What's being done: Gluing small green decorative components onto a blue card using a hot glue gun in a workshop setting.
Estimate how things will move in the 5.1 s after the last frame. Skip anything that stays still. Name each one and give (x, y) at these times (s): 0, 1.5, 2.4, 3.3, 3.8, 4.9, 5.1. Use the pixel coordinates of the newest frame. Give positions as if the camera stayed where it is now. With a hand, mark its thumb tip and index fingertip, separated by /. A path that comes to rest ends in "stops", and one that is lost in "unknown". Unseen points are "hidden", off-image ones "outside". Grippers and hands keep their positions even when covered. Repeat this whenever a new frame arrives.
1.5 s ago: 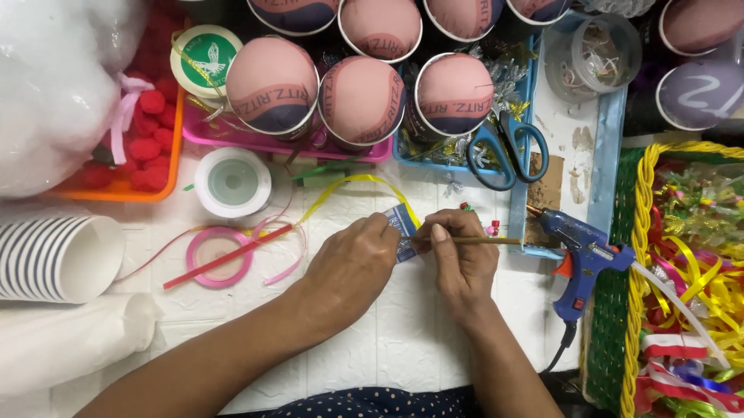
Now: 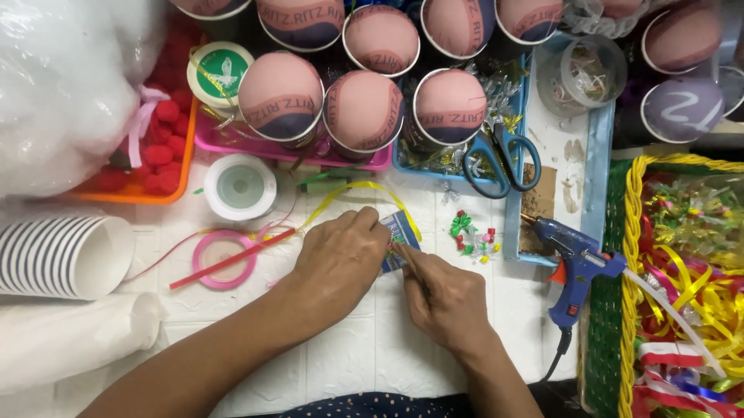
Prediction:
thin wooden stick: (414, 267) (411, 271) (415, 269) (415, 269) (441, 254) (477, 244) (424, 254)
left hand: (367, 248)/(373, 250) (373, 245)/(374, 251) (387, 244)/(373, 245) (377, 243)/(376, 245) (382, 248)/(379, 239) (379, 260)/(391, 240) (378, 260)/(392, 242)
right hand: (416, 270)/(399, 245) (403, 272)/(398, 250) (408, 272)/(396, 246) (405, 268)/(396, 246) (422, 260)/(416, 240) (454, 248)/(433, 241) (422, 258)/(413, 249)

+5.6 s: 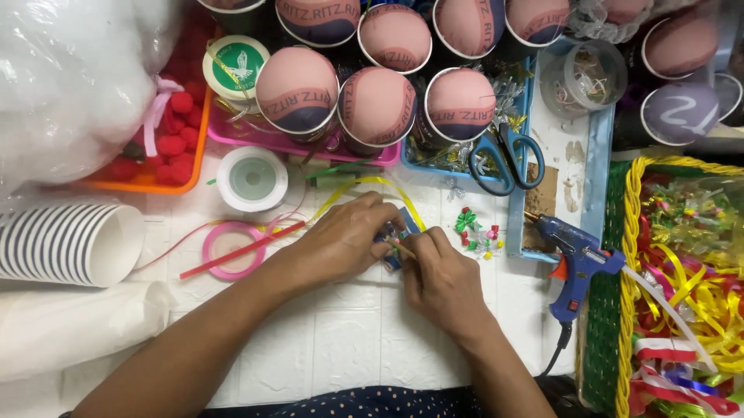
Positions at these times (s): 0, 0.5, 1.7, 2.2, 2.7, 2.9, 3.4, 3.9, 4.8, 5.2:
thin wooden stick: (408, 252) (403, 254) (514, 258) (475, 254) (469, 253) (470, 252) (481, 251) (475, 256) (491, 257) (530, 258)
small blue card: (395, 240) (397, 239) (401, 240) (403, 241) (402, 240) (402, 240) (401, 241) (403, 239) (407, 226) (406, 211)
beaded green and silver ornament: (392, 242) (394, 240) (397, 241) (399, 248) (398, 244) (398, 244) (400, 245) (401, 245) (406, 240) (415, 219)
left hand: (386, 245)/(399, 224) (385, 246)/(397, 227) (387, 253)/(393, 227) (390, 242)/(395, 237) (387, 249)/(396, 234) (386, 249)/(395, 235) (381, 231)/(390, 223) (388, 243)/(392, 233) (387, 235)/(380, 238) (397, 230)/(394, 226)
right hand: (409, 254)/(408, 250) (408, 255)/(408, 252) (522, 249)/(475, 244) (472, 239)/(457, 242) (464, 239)/(448, 243) (463, 238)/(446, 243) (479, 238)/(461, 236) (463, 245)/(452, 237) (501, 251)/(482, 240) (552, 249)/(522, 241)

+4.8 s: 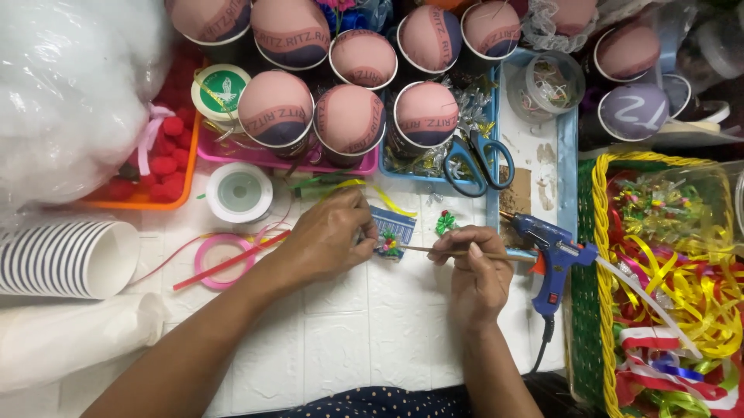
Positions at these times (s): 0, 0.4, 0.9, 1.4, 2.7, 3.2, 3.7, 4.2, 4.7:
thin wooden stick: (467, 253) (503, 252) (429, 211) (423, 228) (480, 237) (500, 261) outside outside outside
small blue card: (391, 231) (385, 214) (385, 218) (390, 257) stops
beaded green and silver ornament: (388, 243) (391, 220) (395, 224) (393, 236) (429, 225) (458, 229) outside outside hidden
left hand: (370, 239)/(363, 242) (375, 231)/(372, 228) (379, 237)/(377, 231) (369, 242)/(367, 237) (419, 269)/(416, 239) (458, 263)/(455, 255) unknown
right hand: (475, 247)/(458, 238) (523, 242)/(495, 236) (421, 211)/(391, 197) (414, 238)/(398, 240) (445, 234)/(434, 233) (469, 238)/(463, 237) outside outside outside

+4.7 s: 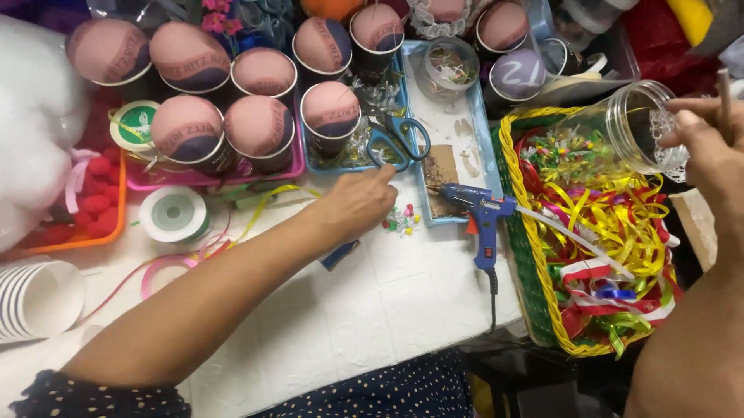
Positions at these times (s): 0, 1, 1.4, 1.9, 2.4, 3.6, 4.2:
thin wooden stick: (725, 116) hidden hidden (392, 220) (354, 208) (349, 219) (360, 213)
small silver bow: hidden hidden hidden (358, 221) (310, 209) (320, 210) (323, 211)
left hand: (376, 199)/(373, 205) (350, 178)/(348, 190) (359, 175)/(356, 188) (348, 219)/(346, 224) (320, 209)/(321, 203) (328, 228)/(328, 234) (325, 217)/(334, 222)
right hand: (682, 114)/(669, 102) (486, 237)/(472, 220) (453, 245)/(440, 225) (373, 229)/(364, 232) (331, 216)/(329, 222) (336, 217)/(335, 228) (348, 213)/(343, 227)

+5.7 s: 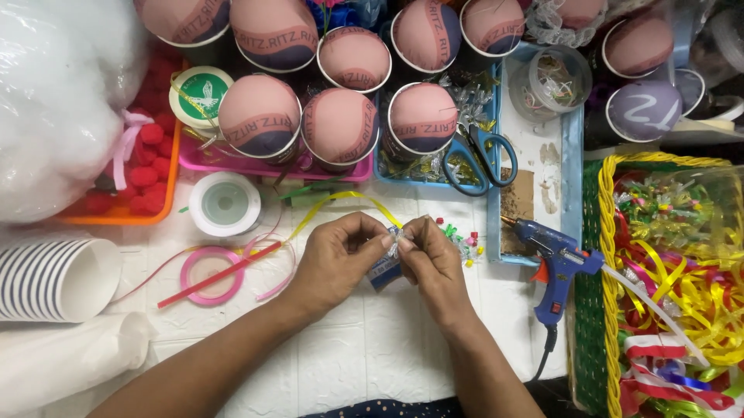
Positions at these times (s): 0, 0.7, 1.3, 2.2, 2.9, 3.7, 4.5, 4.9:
thin wooden stick: (423, 239) (431, 235) (417, 245) (416, 250) (428, 241) (398, 250) (429, 261) (469, 296)
small silver bow: (393, 242) (398, 235) (392, 240) (395, 250) (398, 250) (381, 258) (391, 257) (388, 271)
left hand: (390, 240)/(390, 239) (389, 241)/(390, 240) (381, 231)/(382, 234) (386, 248)/(387, 252) (377, 246)/(380, 244) (371, 280)/(370, 247) (383, 264)/(380, 249) (368, 235)/(369, 224)
right hand: (405, 242)/(395, 249) (409, 236)/(401, 241) (402, 244)/(396, 250) (404, 258)/(396, 266) (418, 255)/(410, 264) (400, 263)/(400, 264) (424, 263)/(417, 254) (465, 316)/(457, 296)

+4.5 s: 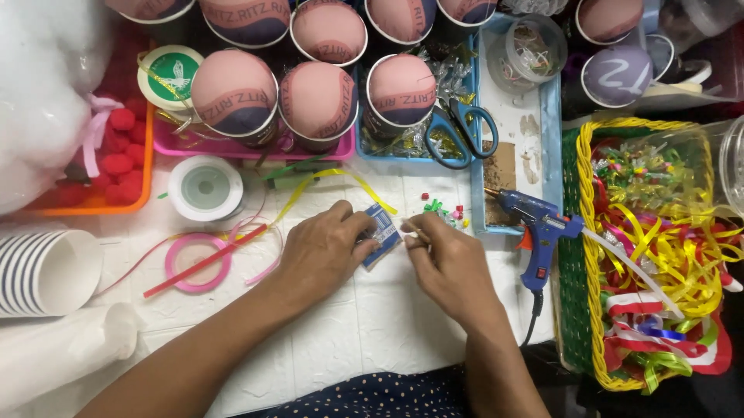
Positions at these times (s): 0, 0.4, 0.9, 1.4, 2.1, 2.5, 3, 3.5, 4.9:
thin wooden stick: (416, 236) (457, 267) (389, 309) (392, 314) stops
small silver bow: (379, 236) (383, 252) stops
small green bow: (434, 208) (434, 208) (434, 208) (434, 208) (436, 206) (437, 194) (448, 212) (455, 211) (415, 171)
blue hot glue gun: (543, 223) (543, 223) (543, 223) (543, 223) (546, 227) (545, 229) (582, 226) (524, 178) (573, 201)
left hand: (371, 241)/(367, 228) (355, 213)/(355, 202) (369, 229)/(372, 221) (369, 205)/(380, 174) (409, 200)/(408, 215) (417, 200)/(423, 198) (428, 211)/(436, 210) (436, 213)/(442, 211) (397, 179)/(404, 170)
right hand: (412, 237)/(404, 229) (454, 285)/(445, 268) (399, 314)/(387, 307) (436, 313)/(433, 303) (540, 271)/(543, 262) (523, 253)/(526, 261) (549, 257)/(546, 236) (504, 217)/(489, 191) (546, 223)/(544, 224)

